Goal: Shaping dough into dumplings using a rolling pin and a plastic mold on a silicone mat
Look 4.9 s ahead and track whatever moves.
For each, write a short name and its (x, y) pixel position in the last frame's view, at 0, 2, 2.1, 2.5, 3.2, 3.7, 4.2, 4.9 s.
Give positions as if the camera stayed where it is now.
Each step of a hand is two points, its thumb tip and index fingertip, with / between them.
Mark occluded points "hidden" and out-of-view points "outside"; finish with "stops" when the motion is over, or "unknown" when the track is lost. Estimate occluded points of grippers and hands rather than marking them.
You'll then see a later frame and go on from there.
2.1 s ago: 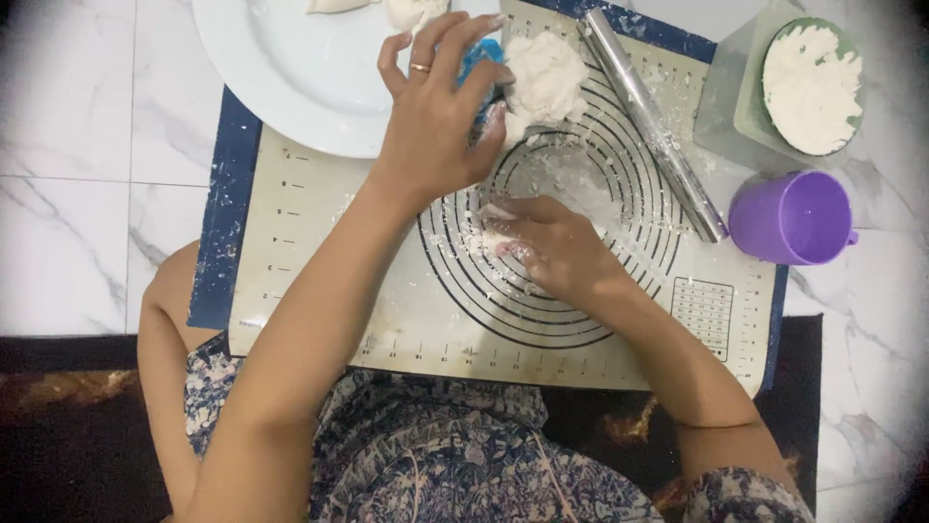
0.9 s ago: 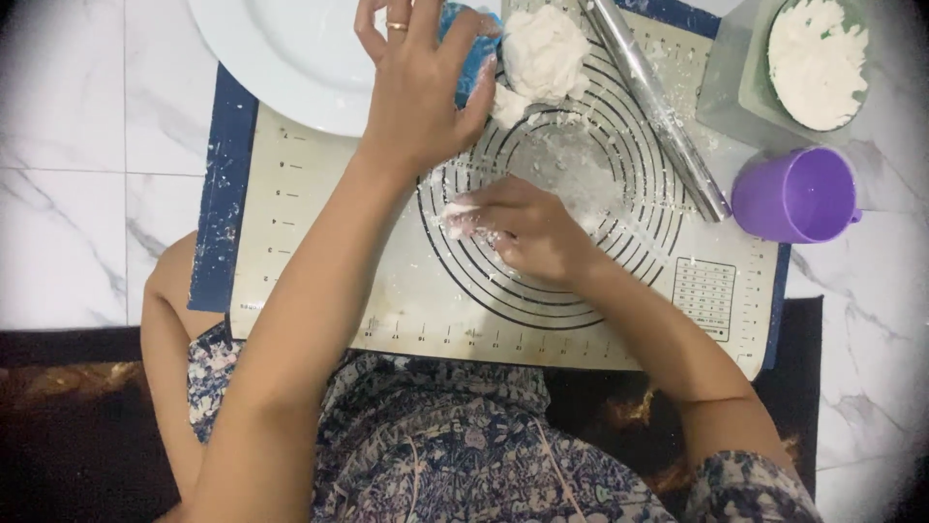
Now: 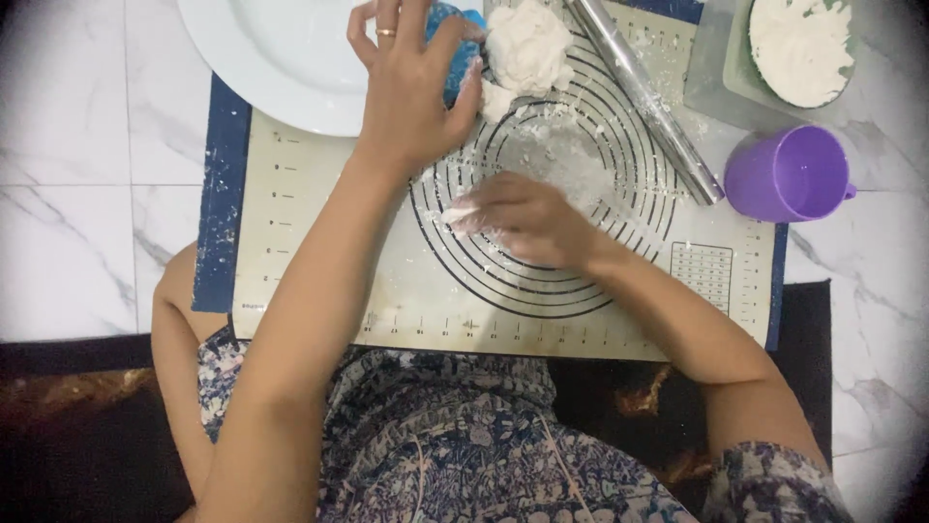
small kneaded piece of white dough: (462, 218) (501, 138) (506, 142) (530, 154) (514, 163) (511, 163) (515, 149) (523, 180)
right hand: (496, 232)/(465, 225) (512, 151)/(496, 136) (515, 150)/(500, 135) (560, 182)/(524, 140) (541, 198)/(523, 160) (525, 187)/(514, 159) (532, 162)/(518, 146) (558, 197)/(543, 166)

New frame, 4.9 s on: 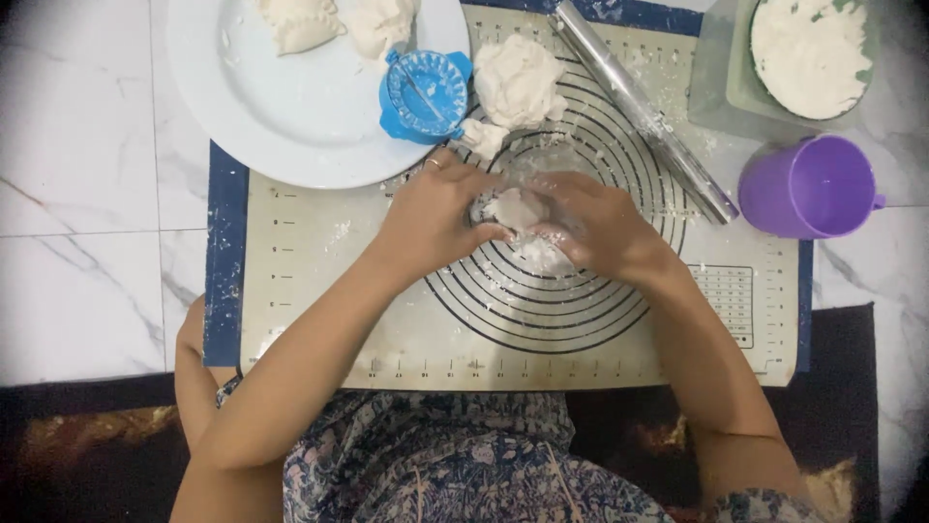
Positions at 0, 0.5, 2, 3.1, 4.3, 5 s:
small kneaded piece of white dough: (512, 208) (504, 217) (502, 202) (511, 185) (545, 138) (507, 147)
left hand: (509, 241)/(500, 183) (497, 225)/(493, 201) (494, 207)/(490, 186) (491, 173)/(474, 134) (456, 144)/(449, 133) (465, 144)/(453, 138)
right hand: (551, 223)/(533, 192) (515, 228)/(514, 210) (512, 235)/(518, 182) (509, 193)/(504, 178) (566, 158)/(551, 132) (522, 154)/(515, 142)

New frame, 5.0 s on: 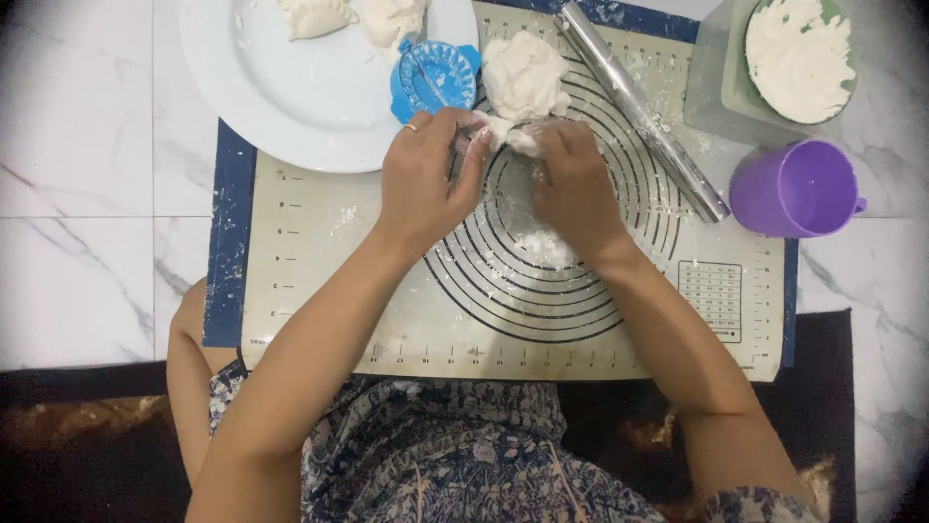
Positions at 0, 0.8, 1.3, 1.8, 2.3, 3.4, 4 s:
small kneaded piece of white dough: (524, 141) (504, 195) (506, 196) (505, 191) (511, 196) (500, 191) (515, 210)
left hand: (491, 135)/(478, 128) (500, 225)/(491, 172) (488, 209)/(488, 186) (490, 196)/(490, 191) (488, 195)/(490, 171) (492, 205)/(493, 148) (501, 242)/(495, 193)
right hand: (538, 149)/(533, 137) (506, 220)/(515, 180) (509, 212)/(511, 181) (521, 196)/(506, 179) (531, 219)/(516, 194) (516, 196)/(494, 172) (521, 242)/(525, 195)

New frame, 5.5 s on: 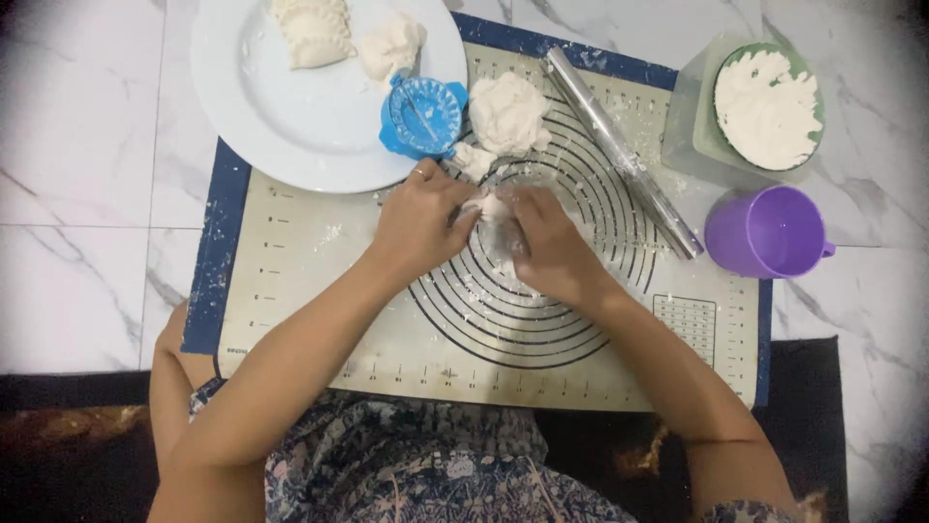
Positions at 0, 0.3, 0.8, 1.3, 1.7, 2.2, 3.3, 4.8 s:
small kneaded piece of white dough: (492, 208) (496, 211) (501, 214) (491, 210) (500, 203) (501, 227) (498, 225) (487, 218)
left hand: (473, 213)/(472, 200) (472, 208)/(478, 188) (504, 238)/(482, 171) (495, 224)/(485, 176) (483, 216)/(472, 175) (489, 247)/(482, 211) (482, 235)/(479, 217) (474, 226)/(473, 212)
right hand: (510, 223)/(492, 195) (524, 232)/(505, 200) (520, 238)/(496, 193) (502, 218)/(488, 191) (504, 214)/(493, 191) (536, 255)/(503, 213) (506, 237)/(502, 213) (499, 225)/(492, 204)

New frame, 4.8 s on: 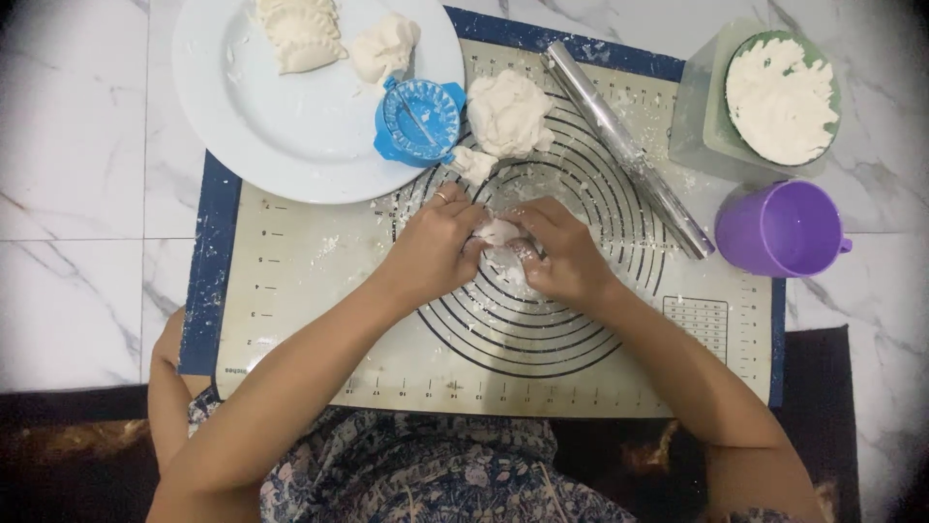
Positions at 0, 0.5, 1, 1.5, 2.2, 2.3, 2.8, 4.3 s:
small kneaded piece of white dough: (498, 232) (500, 247) (500, 256) (509, 272) (511, 273) (509, 276) (499, 231) (498, 234)
left hand: (484, 241)/(483, 227) (484, 259)/(486, 227) (472, 215)/(477, 185) (470, 207)/(472, 176) (473, 206)/(473, 176) (473, 205)/(475, 178) (494, 241)/(487, 201) (502, 256)/(499, 186)
right hand: (510, 239)/(503, 218) (514, 253)/(503, 236) (513, 265)/(499, 244) (520, 272)/(509, 254) (523, 270)/(510, 261) (520, 266)/(509, 260) (513, 244)/(504, 220) (516, 245)/(503, 220)

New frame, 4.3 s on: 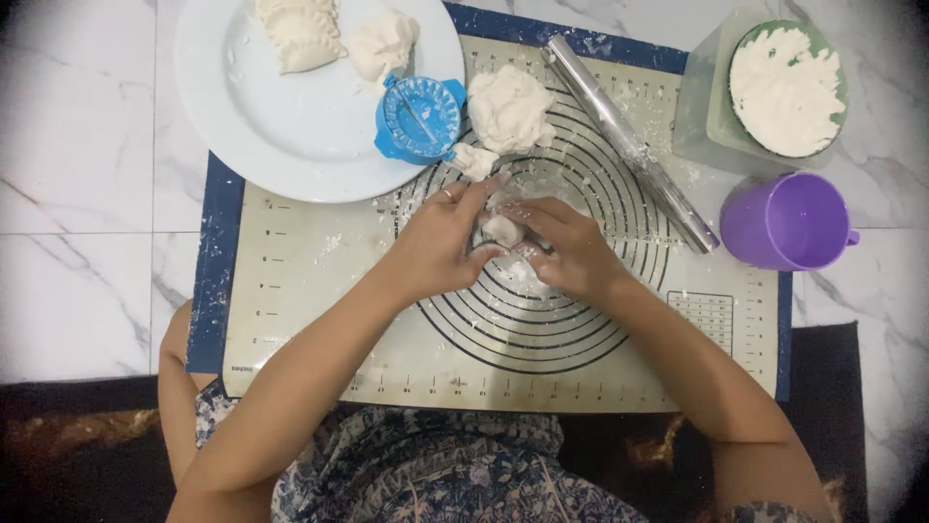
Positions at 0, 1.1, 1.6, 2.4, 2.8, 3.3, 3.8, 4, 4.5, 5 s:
small kneaded piece of white dough: (501, 230) (508, 236) (512, 240) (517, 193) (508, 213) (504, 218) (504, 209) (503, 219) (502, 219) (502, 211)
left hand: (504, 252)/(501, 181) (501, 266)/(494, 212) (501, 253)/(499, 220) (506, 215)/(498, 193) (496, 238)/(500, 197) (506, 226)/(498, 219) (491, 222)/(494, 194) (498, 249)/(496, 205) (504, 234)/(496, 223) (491, 220)/(488, 196)
right hand: (519, 241)/(505, 215) (524, 258)/(515, 219) (526, 242)/(525, 226) (514, 224)/(532, 174) (514, 232)/(527, 196) (519, 219)/(520, 218) (501, 244)/(505, 188) (507, 247)/(514, 205) (514, 231)/(514, 220) (506, 232)/(509, 197)

